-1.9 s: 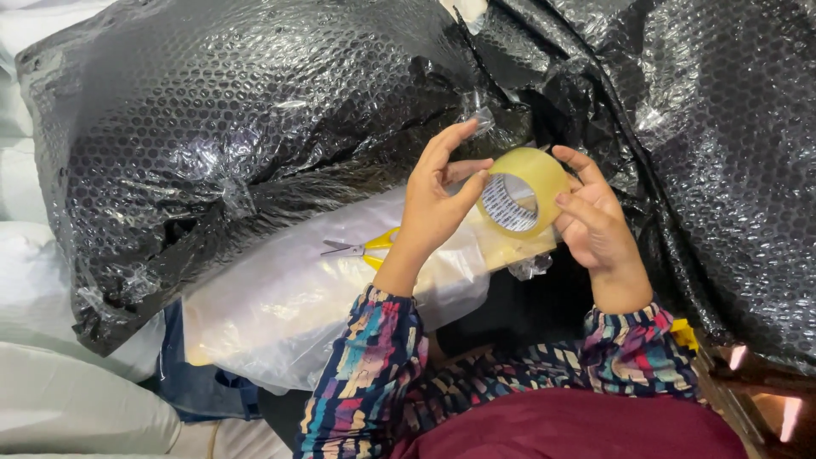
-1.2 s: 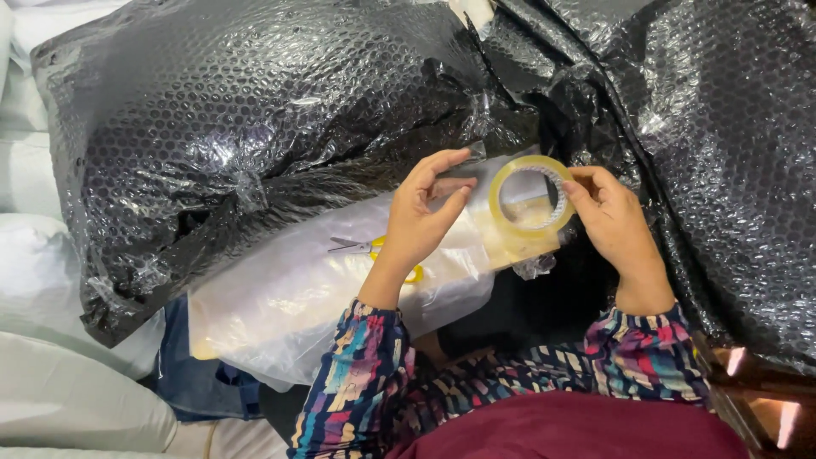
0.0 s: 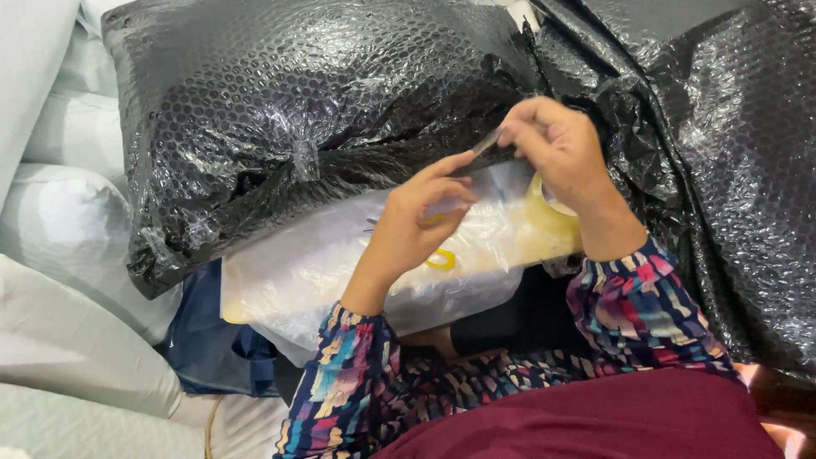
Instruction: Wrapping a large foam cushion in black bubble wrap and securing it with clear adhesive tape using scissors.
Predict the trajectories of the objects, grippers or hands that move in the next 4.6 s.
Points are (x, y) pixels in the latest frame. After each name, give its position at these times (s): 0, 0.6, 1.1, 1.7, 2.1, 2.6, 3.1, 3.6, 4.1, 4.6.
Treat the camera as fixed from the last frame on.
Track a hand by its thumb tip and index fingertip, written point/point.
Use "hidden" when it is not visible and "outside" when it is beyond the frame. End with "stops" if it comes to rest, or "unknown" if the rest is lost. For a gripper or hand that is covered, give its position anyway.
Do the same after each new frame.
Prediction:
short strip of clear tape: (486, 143) (461, 126) (459, 100) (465, 107) (461, 96) (451, 111) (446, 97) (437, 113) (437, 121) hidden
left hand: (468, 212)/(475, 201) (386, 139)/(378, 150) (381, 135)/(389, 146) (405, 131)/(395, 134) (417, 149)/(398, 138) (409, 118)/(394, 129) (410, 116)/(395, 126) (409, 121)/(402, 118) stops
right hand: (507, 124)/(503, 127) (476, 111)/(456, 110) (479, 88)/(461, 94) (481, 95)/(464, 95) (479, 85)/(465, 90) (471, 99)/(461, 110) (453, 92)/(460, 106) (445, 116)/(442, 116) (441, 134)/(441, 116) (431, 169)/(440, 135)

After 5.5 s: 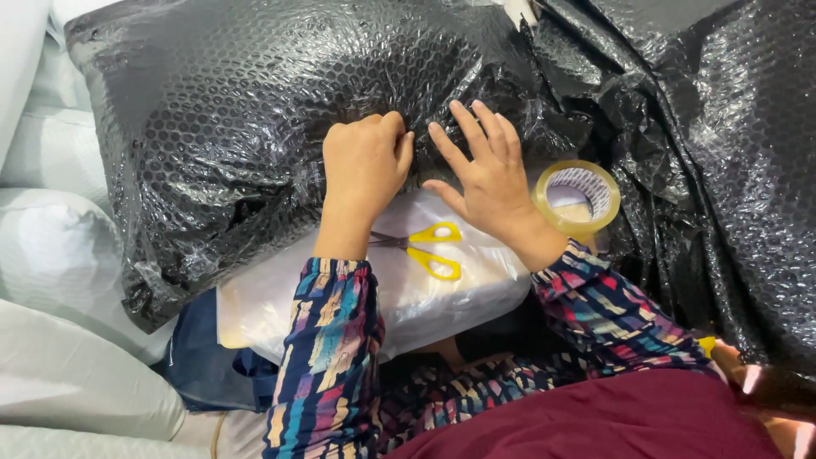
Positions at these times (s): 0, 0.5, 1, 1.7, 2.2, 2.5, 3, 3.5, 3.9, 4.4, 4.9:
left hand: (407, 135)/(398, 136) (418, 122)/(407, 131) (555, 130)/(557, 112) (560, 121)/(555, 110) (564, 118)/(551, 110) (557, 140)/(562, 129) (536, 157)/(547, 125) (539, 167)/(570, 141) (606, 189)/(564, 149) (635, 209)/(580, 162) (635, 220)/(582, 173)
right hand: (423, 181)/(432, 128) (573, 129)/(571, 106) (556, 121)/(542, 124) (553, 134)/(549, 135) (557, 121)/(556, 130) (547, 123)/(545, 134) (551, 120)/(546, 120) (549, 118)/(544, 118) (546, 121)/(543, 115) (548, 128)/(548, 126) (537, 142)/(536, 132)

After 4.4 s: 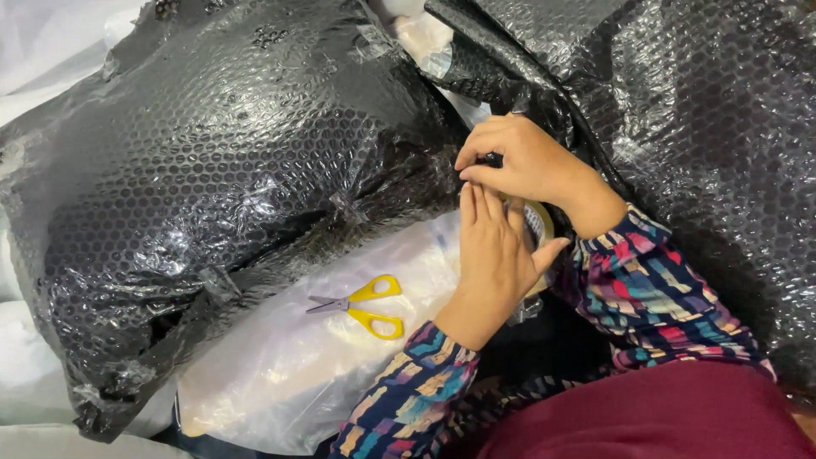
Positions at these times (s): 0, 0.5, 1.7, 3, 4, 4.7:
left hand: (571, 241)/(512, 192) (576, 250)/(521, 199) (570, 252)/(522, 197) (532, 216)/(494, 168) (516, 210)/(488, 169) (514, 210)/(486, 168)
right hand: (462, 171)/(462, 169) (456, 185)/(452, 176) (455, 177)/(465, 182) (490, 101)/(493, 105) (499, 126)/(494, 129) (485, 155)/(481, 153)

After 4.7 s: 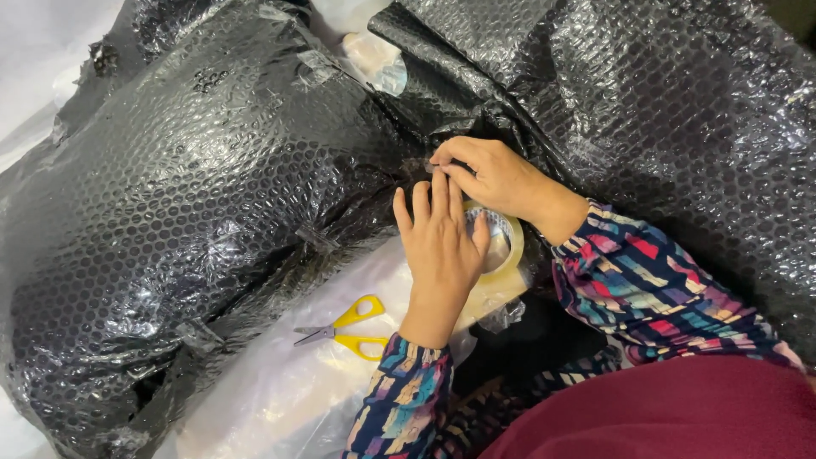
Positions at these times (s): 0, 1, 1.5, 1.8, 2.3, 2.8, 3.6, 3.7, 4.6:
cushion wrapped in black bubble wrap: (195, 217) (195, 217) (195, 217) (195, 217) (195, 217) (195, 217) (195, 217) (195, 217) (218, 218)
left hand: (482, 215)/(449, 177) (480, 213)/(449, 182) (478, 216)/(449, 181) (477, 216)/(450, 179) (471, 222)/(442, 181) (472, 251)/(453, 202) (200, 330)/(132, 321) (117, 375)/(53, 377) (15, 416)/(60, 394)
right hand: (445, 165)/(441, 163) (462, 169)/(436, 175) (452, 158)/(433, 142) (434, 151)/(428, 146) (431, 148)/(429, 141) (438, 144)/(429, 131) (397, 153)/(419, 116) (387, 162)/(413, 125) (375, 272)/(373, 263)

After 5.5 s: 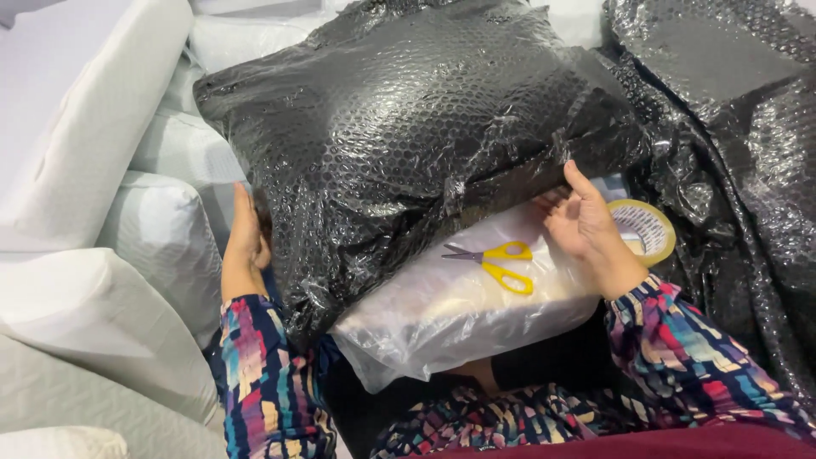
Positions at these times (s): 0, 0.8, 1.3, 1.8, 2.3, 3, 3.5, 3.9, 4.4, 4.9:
cushion wrapped in black bubble wrap: (408, 143) (435, 156) (433, 156) (434, 166) (435, 163) (441, 159) (433, 157) (426, 167) (429, 166) (433, 169)
left hand: (232, 184)/(253, 188) (279, 230)/(238, 224) (366, 81)/(340, 85) (349, 55)/(337, 84) (355, 64)/(329, 112) (338, 74)/(320, 124) (309, 62)/(309, 84) (349, 82)/(337, 93) (321, 83)/(301, 111) (322, 90)/(290, 128)
right hand: (568, 154)/(551, 168) (566, 135)/(567, 135) (573, 135)/(554, 147) (542, 239)/(587, 172) (547, 205)/(487, 188) (543, 205)/(489, 182) (522, 177)/(491, 175) (531, 248)/(510, 167) (605, 139)/(641, 109) (547, 4)/(570, 38)

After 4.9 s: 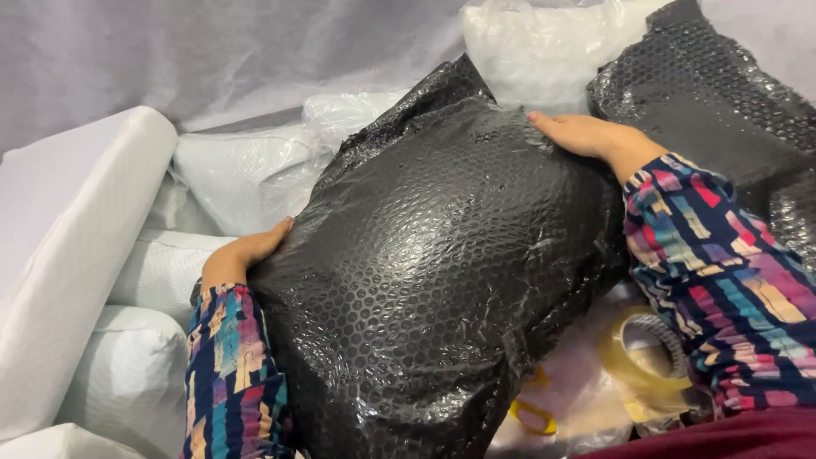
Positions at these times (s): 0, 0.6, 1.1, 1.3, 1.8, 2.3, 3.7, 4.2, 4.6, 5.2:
cushion wrapped in black bubble wrap: (427, 261) (429, 267) (408, 246) (397, 243) (387, 286) (386, 294) (432, 224) (438, 257) (446, 257) (446, 257)
left hand: (301, 218)/(271, 250) (292, 219)/(281, 229) (230, 205)/(206, 242) (217, 239)/(204, 275) (226, 267)/(220, 282) (251, 265)/(237, 275) (573, 332)/(570, 350) (475, 432)/(479, 388) (444, 319)/(412, 264) (441, 325)/(404, 269)
right hand: (526, 110)/(552, 131) (513, 125)/(542, 139) (516, 92)/(549, 105) (477, 53)/(500, 32) (512, 138)/(532, 117) (516, 258)/(524, 262) unknown

